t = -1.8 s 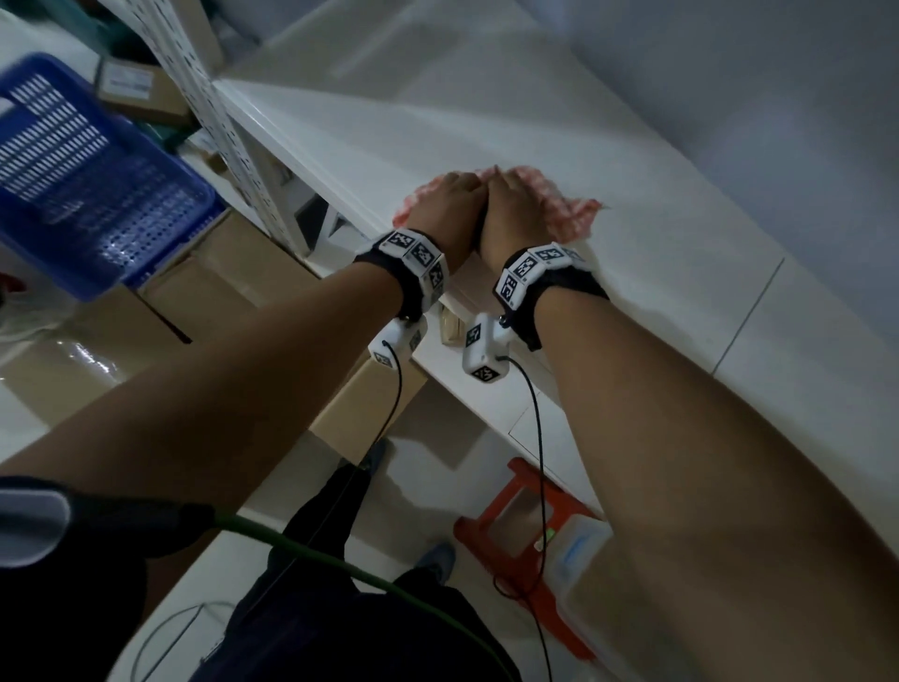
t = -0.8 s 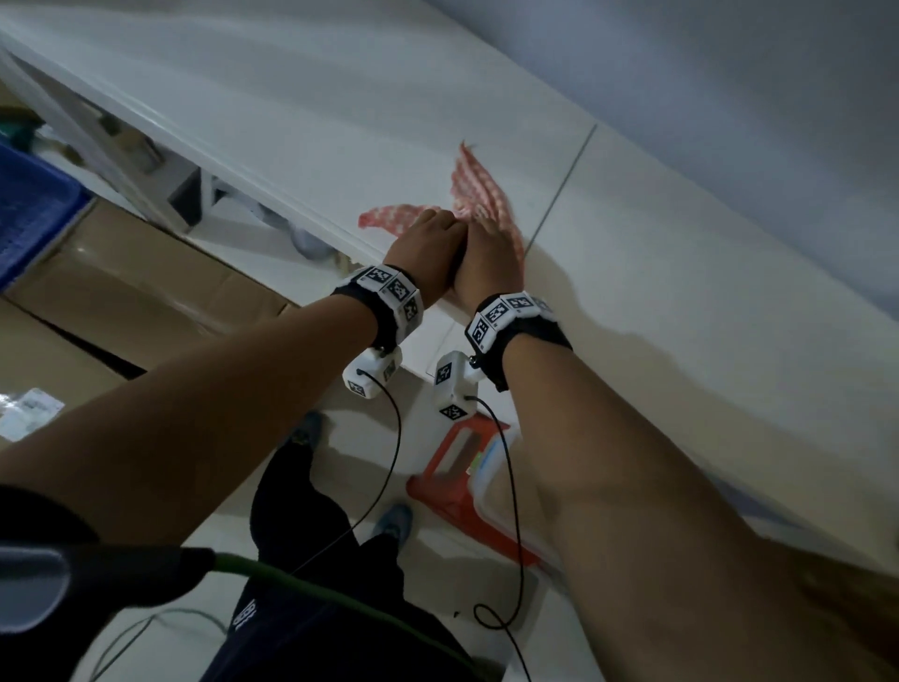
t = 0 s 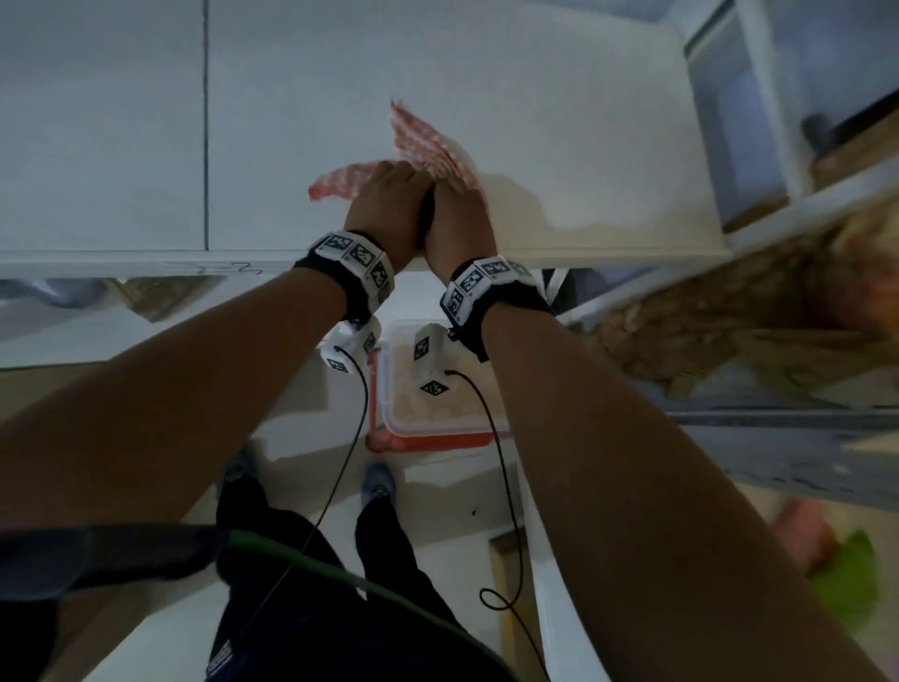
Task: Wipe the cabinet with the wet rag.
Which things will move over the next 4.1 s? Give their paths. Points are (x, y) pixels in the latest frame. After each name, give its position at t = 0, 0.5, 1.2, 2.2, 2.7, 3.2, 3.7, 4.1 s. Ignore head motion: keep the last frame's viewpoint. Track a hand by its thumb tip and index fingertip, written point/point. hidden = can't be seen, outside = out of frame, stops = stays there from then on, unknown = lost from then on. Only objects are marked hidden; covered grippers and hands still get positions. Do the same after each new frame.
red and white checkered rag: (419, 172) (367, 183) outside outside outside outside (44, 137) (183, 149)
left hand: (424, 215)/(421, 207) (332, 199)/(340, 192) outside outside outside outside (44, 183)/(4, 133) (177, 184)/(145, 140)
right hand: (429, 196)/(423, 184) (370, 227)/(371, 188) outside outside outside outside (42, 196)/(49, 140) (185, 200)/(189, 151)

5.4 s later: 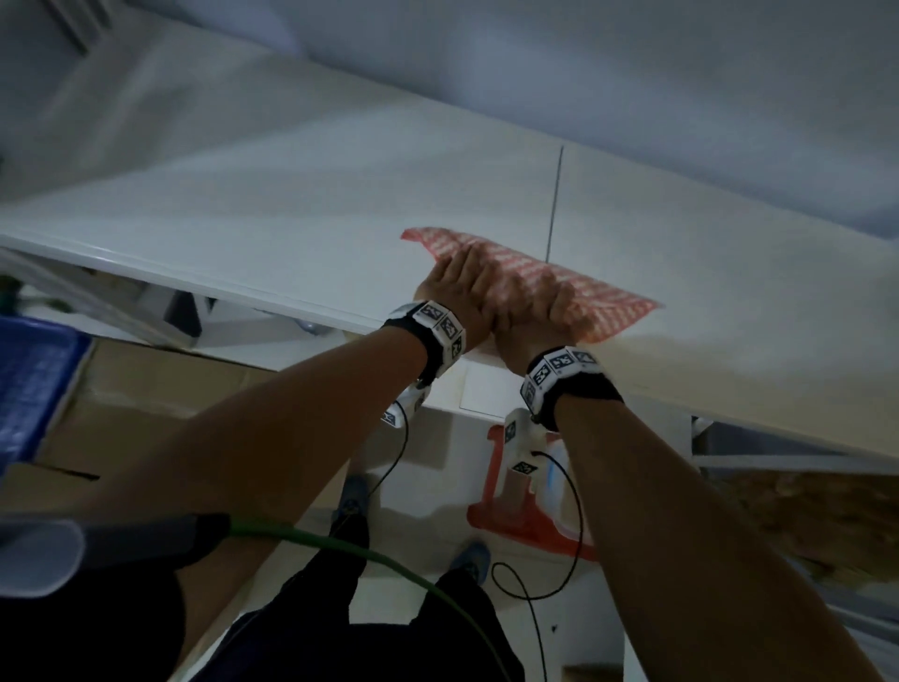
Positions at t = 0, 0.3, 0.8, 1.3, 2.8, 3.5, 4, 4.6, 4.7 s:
red and white checkered rag: (527, 283) (414, 236) (184, 184) (151, 177) (505, 251) (668, 284) (761, 315) (839, 365) (845, 369)
left hand: (500, 300)/(487, 258) (386, 252)/(371, 212) (153, 207)/(129, 174) (126, 207)/(106, 173) (500, 281)/(478, 241) (653, 305)/(637, 265) (746, 335)/(731, 295) (823, 382)/(808, 340) (827, 387)/(812, 344)
right hand: (490, 313)/(509, 276) (387, 263)/(401, 227) (161, 217)/(167, 176) (133, 214)/(128, 173) (501, 287)/(500, 251) (657, 318)/(661, 282) (754, 347)/(761, 314) (823, 395)/(829, 366) (825, 399)/(834, 370)

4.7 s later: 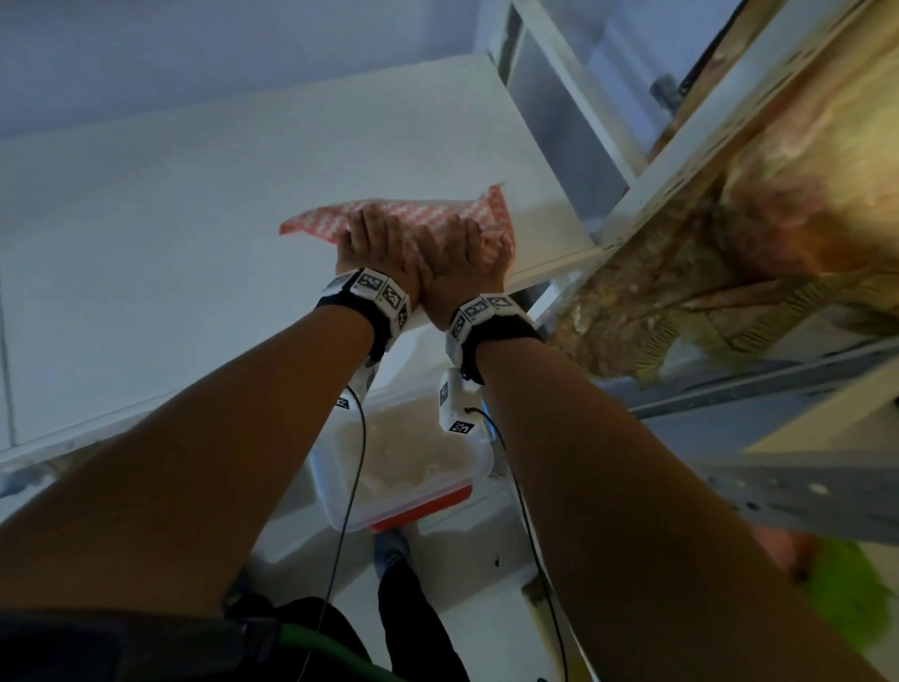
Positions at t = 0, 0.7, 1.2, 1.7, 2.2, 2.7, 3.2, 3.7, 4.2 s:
red and white checkered rag: (419, 225) (423, 225) (405, 242) (269, 283) (32, 336) outside outside outside outside
left hand: (413, 254)/(387, 216) (421, 255)/(391, 213) (386, 266)/(370, 231) (239, 317)/(230, 274) (5, 380)/outside outside outside outside outside
right hand: (410, 270)/(417, 230) (408, 265)/(425, 228) (379, 280)/(402, 244) (236, 328)/(256, 281) (5, 385)/(10, 332) outside outside outside outside

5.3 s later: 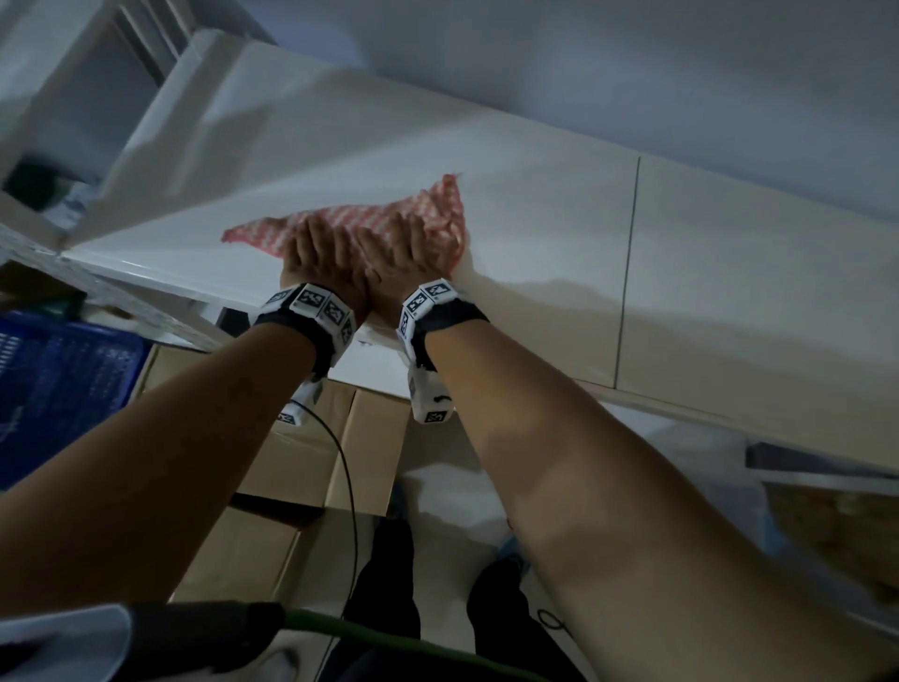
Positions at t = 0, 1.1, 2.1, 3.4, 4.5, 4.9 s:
red and white checkered rag: (365, 229) (623, 289) (811, 314) (810, 382) (544, 302) (403, 251)
left hand: (362, 264)/(338, 226) (616, 321)/(596, 278) (803, 340)/(784, 297) (782, 400)/(773, 358) (508, 325)/(491, 279) (375, 280)/(351, 239)
right hand: (362, 279)/(366, 235) (625, 322)/(607, 292) (802, 347)/(809, 312) (773, 403)/(792, 375) (511, 329)/(511, 293) (381, 288)/(388, 244)

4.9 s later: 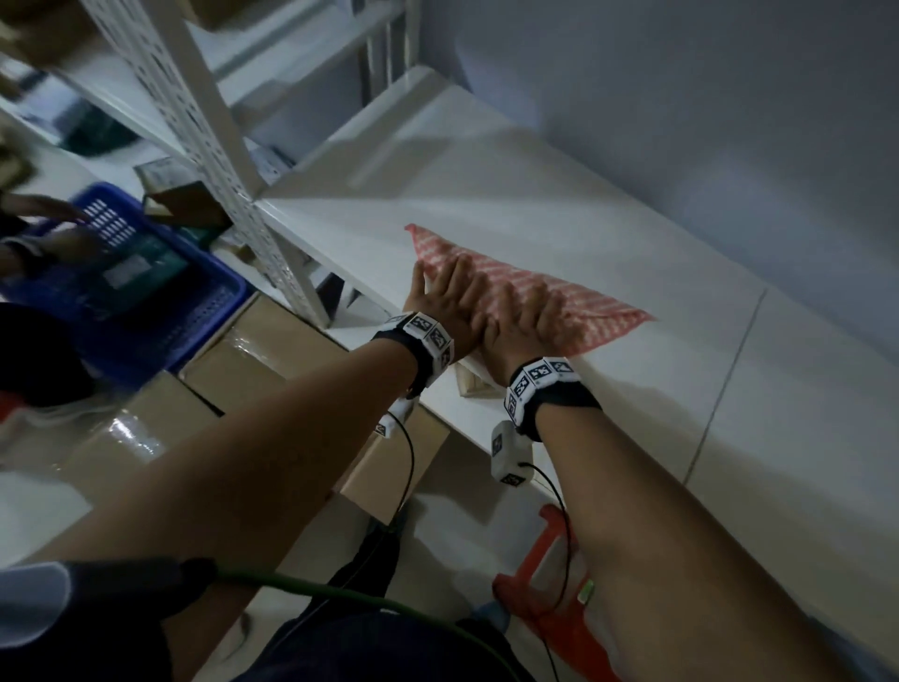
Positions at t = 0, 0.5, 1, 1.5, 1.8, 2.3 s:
red and white checkered rag: (523, 295) (428, 230) (422, 221) (432, 234) (485, 275) (621, 397)
left hand: (490, 311)/(480, 269) (402, 245)/(390, 212) (399, 237)/(390, 204) (420, 258)/(402, 219) (482, 306)/(469, 267) (615, 441)/(605, 387)
right hand: (491, 320)/(510, 284) (400, 255)/(417, 221) (396, 245)/(413, 213) (418, 265)/(426, 231) (482, 309)/(481, 276) (609, 441)/(613, 391)

